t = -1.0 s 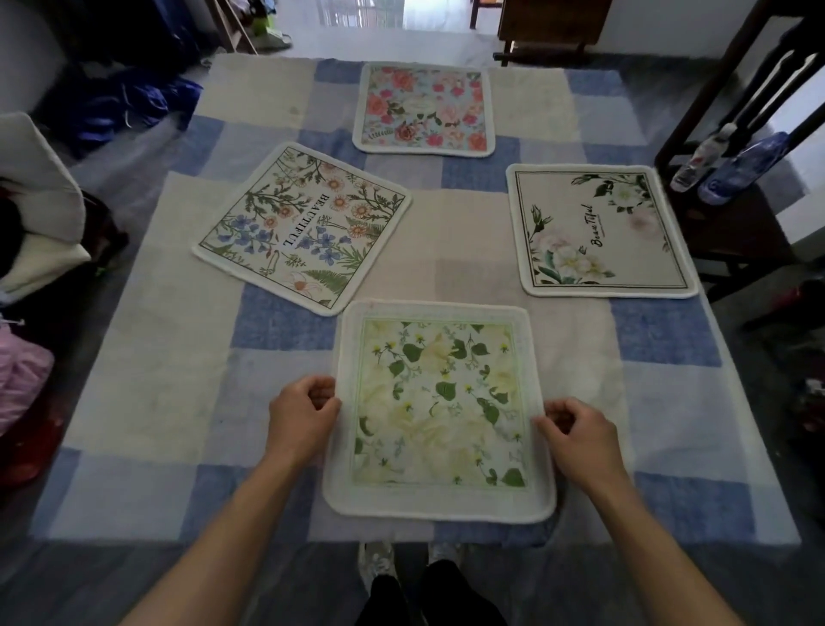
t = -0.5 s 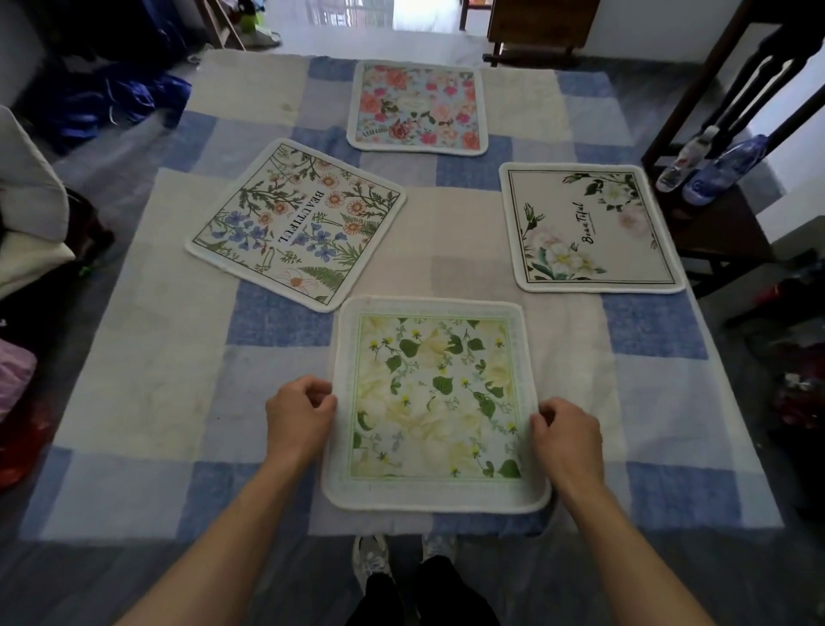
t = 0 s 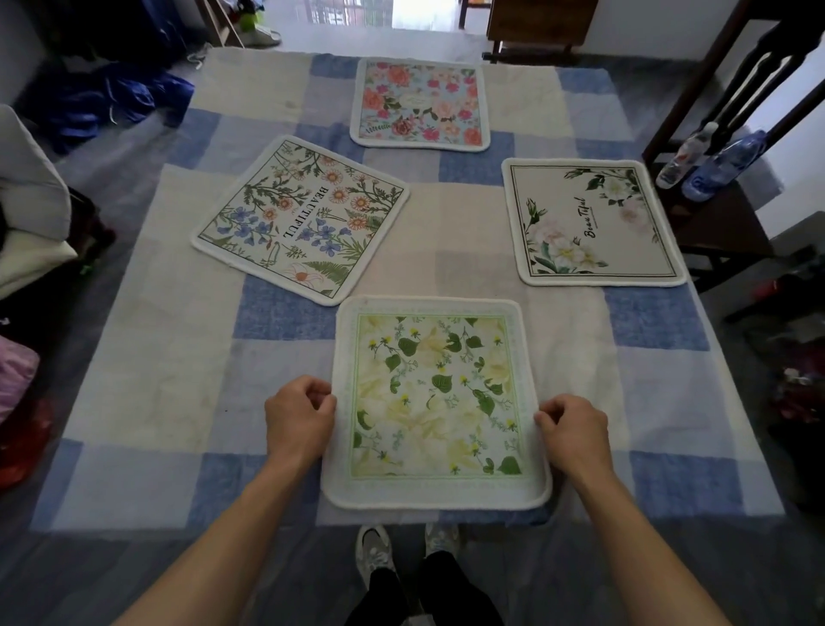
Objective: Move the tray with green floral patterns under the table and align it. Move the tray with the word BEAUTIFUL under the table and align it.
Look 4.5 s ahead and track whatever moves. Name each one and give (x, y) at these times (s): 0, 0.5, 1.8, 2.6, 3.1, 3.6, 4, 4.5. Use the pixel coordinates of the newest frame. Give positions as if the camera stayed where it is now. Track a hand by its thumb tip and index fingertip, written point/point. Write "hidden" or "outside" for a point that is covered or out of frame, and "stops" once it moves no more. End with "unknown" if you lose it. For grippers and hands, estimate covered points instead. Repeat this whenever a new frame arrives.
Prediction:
left hand: (331, 397)/(332, 393) (332, 401)/(333, 400) (290, 417)/(266, 381) outside outside outside (68, 28)/(71, 33) (253, 59)/(254, 73)
right hand: (540, 411)/(539, 414) (542, 415)/(538, 419) (509, 406)/(524, 368) (126, 419)/(176, 377) (82, 299)/(117, 271) (9, 161)/(42, 153) (167, 132)/(187, 132) (244, 164)/(251, 159)

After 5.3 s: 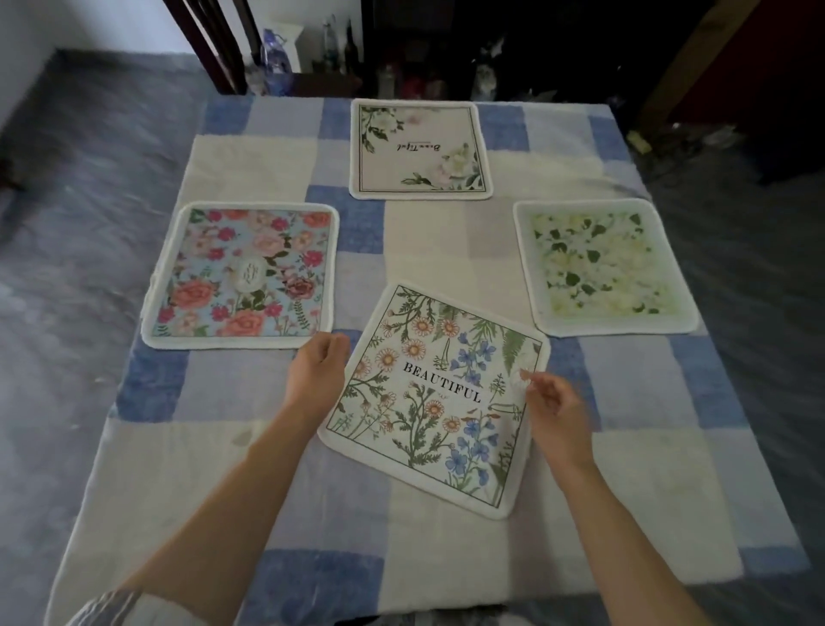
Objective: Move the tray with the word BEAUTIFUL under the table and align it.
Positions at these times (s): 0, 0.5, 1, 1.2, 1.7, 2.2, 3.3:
wildflower tray printed BEAUTIFUL: (438, 391) (439, 389) (431, 397) (425, 411) (444, 470) (451, 474) (451, 474)
left hand: (342, 340)/(347, 360) (356, 364)/(358, 361) (332, 375)/(339, 377) (318, 399)/(324, 400) (328, 484)/(336, 484) (339, 494)/(346, 494) (345, 495)/(357, 491)
right hand: (527, 387)/(524, 374) (529, 409)/(532, 409) (532, 401)/(534, 404) (533, 403)/(534, 403) (554, 440)/(554, 440) (557, 445)/(556, 446) (547, 471)/(539, 465)

